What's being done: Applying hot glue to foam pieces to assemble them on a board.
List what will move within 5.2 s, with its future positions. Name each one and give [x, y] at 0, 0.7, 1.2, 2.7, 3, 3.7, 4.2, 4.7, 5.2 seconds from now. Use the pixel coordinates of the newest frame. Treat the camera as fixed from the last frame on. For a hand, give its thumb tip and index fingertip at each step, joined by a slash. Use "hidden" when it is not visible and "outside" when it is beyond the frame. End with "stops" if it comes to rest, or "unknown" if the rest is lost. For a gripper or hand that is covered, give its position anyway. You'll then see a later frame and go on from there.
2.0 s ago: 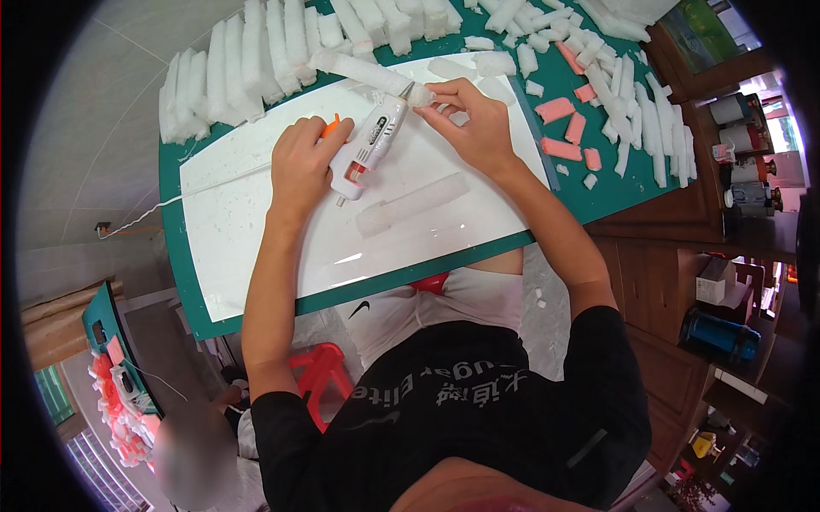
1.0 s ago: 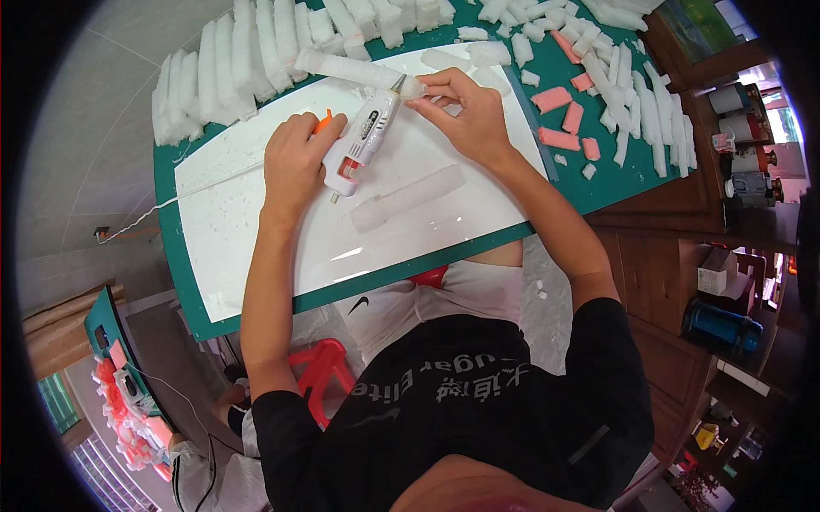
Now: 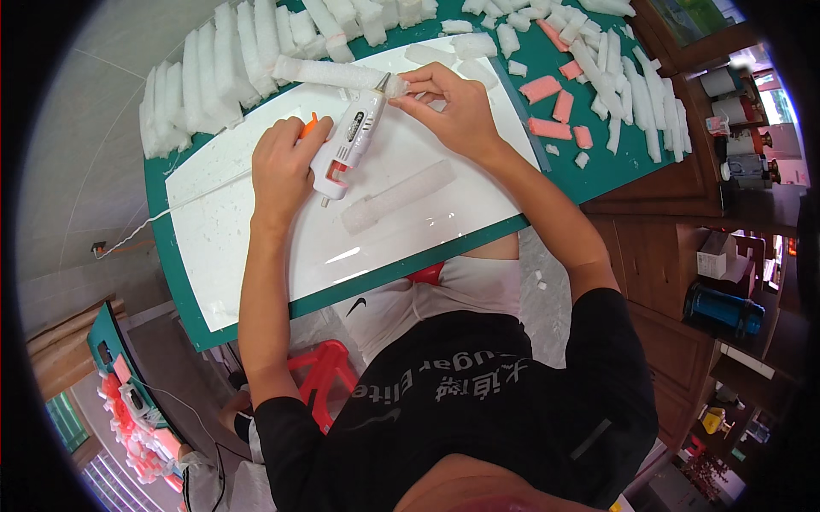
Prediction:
white hot glue gun: [348, 141] [348, 143] [350, 143] [354, 141] [352, 140] [347, 138] [334, 123] [210, 227] [237, 192]
long white foam strip with end block: [336, 74] [336, 79] [336, 79] [349, 70] [349, 71] [337, 72] [362, 66] [343, 118] [334, 119]
right hand: [398, 100]/[405, 79] [395, 104]/[403, 82] [395, 104]/[402, 82] [401, 94]/[407, 69] [400, 96]/[407, 73] [394, 98]/[402, 73] [416, 90]/[421, 68] [401, 122]/[393, 93] [431, 83]/[426, 61]

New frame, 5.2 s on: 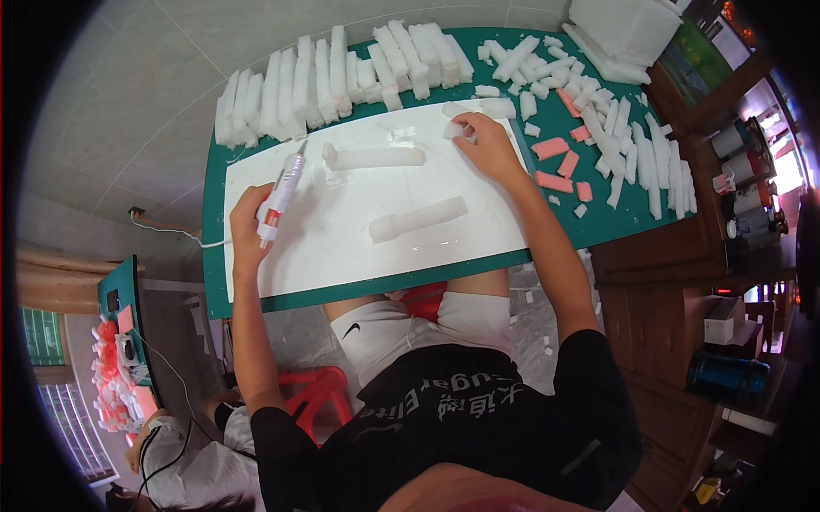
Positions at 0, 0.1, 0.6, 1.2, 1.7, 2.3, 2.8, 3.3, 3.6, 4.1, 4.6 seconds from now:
white hot glue gun: [282, 196] [300, 190] [379, 177] [387, 185] stops
small white foam block: [452, 131] [451, 127] [438, 135] [429, 147] [429, 147] [429, 149] [430, 149] [430, 149] [430, 149] hidden hidden
left hand: [277, 206]/[275, 185] [294, 201]/[292, 178] [365, 186]/[367, 160] [370, 187]/[369, 169] [369, 188]/[371, 173] [371, 190]/[372, 175] [368, 189]/[372, 176] [360, 188]/[372, 175] unknown
right hand: [457, 140]/[455, 120] [452, 137]/[453, 118] [444, 136]/[435, 125] [433, 151]/[426, 140] stops

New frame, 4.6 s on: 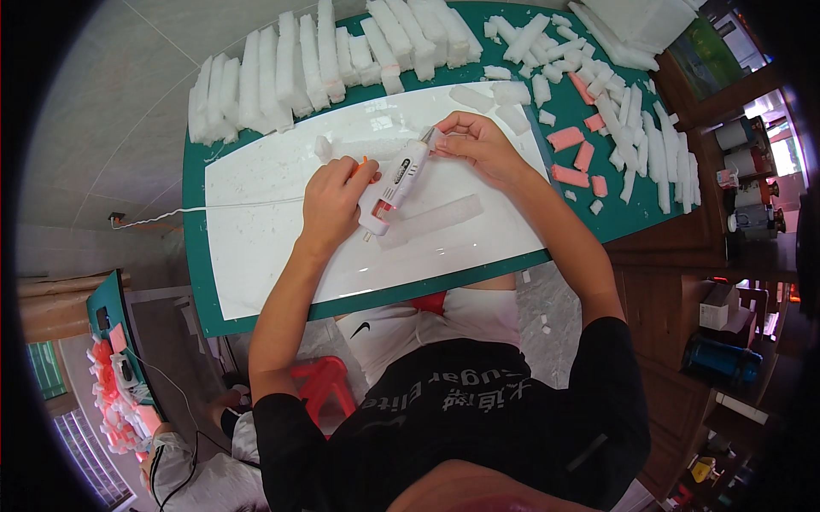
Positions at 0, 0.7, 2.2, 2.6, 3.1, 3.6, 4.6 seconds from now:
white hot glue gun: [392, 186] [391, 186] [375, 164] [374, 157] [377, 150] [378, 148] [337, 136]
left hand: [357, 183]/[372, 170] [358, 183]/[372, 171] [356, 179]/[354, 151] [354, 171]/[350, 147] [350, 163]/[350, 139] [345, 162]/[351, 139] [323, 152]/[315, 127]

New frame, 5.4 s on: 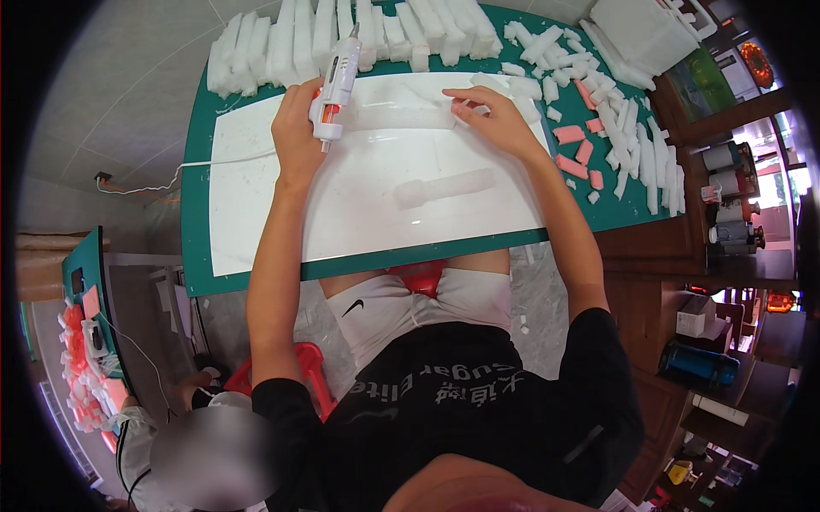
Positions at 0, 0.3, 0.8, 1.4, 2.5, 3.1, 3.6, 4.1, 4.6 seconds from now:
white hot glue gun: [336, 88] [334, 91] [316, 104] [329, 118] [384, 155] [380, 151] [377, 149] [384, 163] [404, 181]
long white foam strip: [445, 188] [445, 188] [445, 188] [439, 178] [458, 123] [461, 124] [461, 122] [491, 94] [496, 91]
left hand: [324, 100]/[321, 79] [325, 105]/[320, 80] [316, 111]/[312, 89] [327, 120]/[325, 100] [361, 150]/[360, 132] [366, 137]/[351, 137] [363, 135]/[347, 136] [363, 155]/[369, 130] [378, 174]/[383, 160]
right hand: [452, 111]/[446, 98] [450, 125]/[444, 97] [463, 105]/[459, 98] [441, 198]/[421, 169] [466, 143]/[443, 121] [464, 144]/[441, 123] [466, 140]/[443, 119] [494, 106]/[470, 82] [499, 100]/[479, 73]

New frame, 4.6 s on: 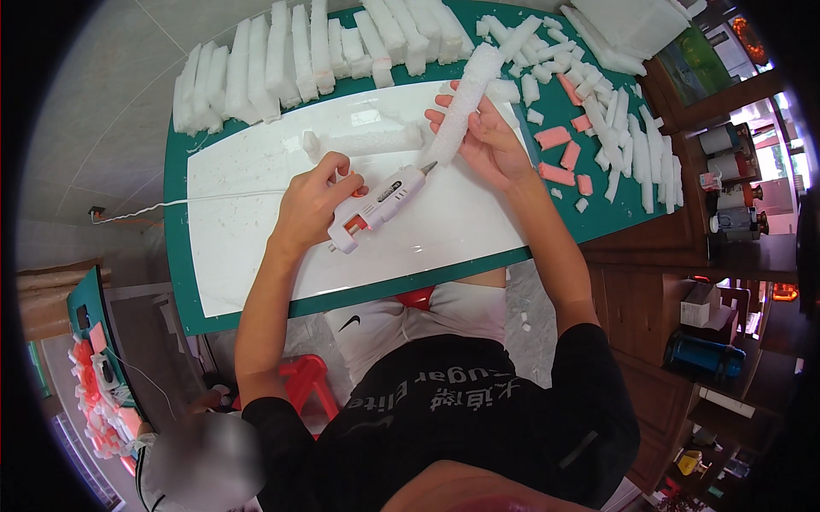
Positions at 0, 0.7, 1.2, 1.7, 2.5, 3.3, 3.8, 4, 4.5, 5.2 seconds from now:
white hot glue gun: [378, 206] [379, 207] [373, 201] [372, 196] [400, 200] [404, 197] stops
long white foam strip: [464, 105] [462, 107] [472, 103] [473, 101] [429, 78] [377, 92] [368, 110] [364, 116] [359, 113] [354, 119]
left hand: [352, 202]/[355, 188] [354, 198]/[349, 191] [349, 197]/[349, 183] [341, 196]/[356, 175] [370, 206]/[377, 183] [365, 200]/[378, 184] stops
right hand: [470, 112]/[449, 82] [467, 115]/[447, 83] [477, 115]/[458, 78] [481, 111]/[462, 76] [421, 99]/[425, 61] [387, 115]/[383, 79] [381, 124]/[359, 94] [380, 130]/[352, 103] [355, 121]/[333, 101] [348, 128]/[335, 115]

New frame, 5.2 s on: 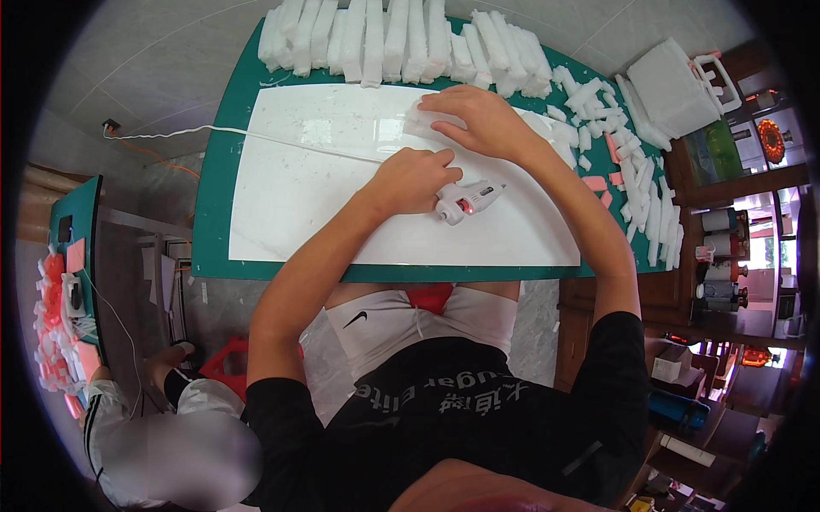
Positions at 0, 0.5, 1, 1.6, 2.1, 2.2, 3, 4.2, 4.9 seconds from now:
white hot glue gun: [466, 201] [466, 200] [463, 200] [461, 202] [459, 203] [459, 203] [450, 207] [444, 197] [440, 196]
long white foam strip with end block: [436, 133] [452, 129] [450, 132] [452, 132] [455, 130] [454, 131] [454, 131] [448, 137] [448, 136]
long white foam strip: [441, 116] [464, 108] [469, 114] [473, 118] [468, 112] [467, 112] [464, 113] stops
left hand: [431, 193]/[446, 182] [430, 194]/[445, 182] [425, 193]/[443, 182] [423, 193]/[443, 182] [426, 196]/[443, 182] [427, 196]/[443, 182] [410, 200]/[436, 188] [412, 189]/[434, 174] [406, 186]/[431, 173]
right hand: [436, 122]/[425, 106] [448, 104]/[436, 88] [472, 90]/[461, 81] [482, 172]/[485, 107] [494, 162]/[490, 102] [495, 163]/[492, 105] [494, 157]/[493, 121] [484, 157]/[487, 117] unknown

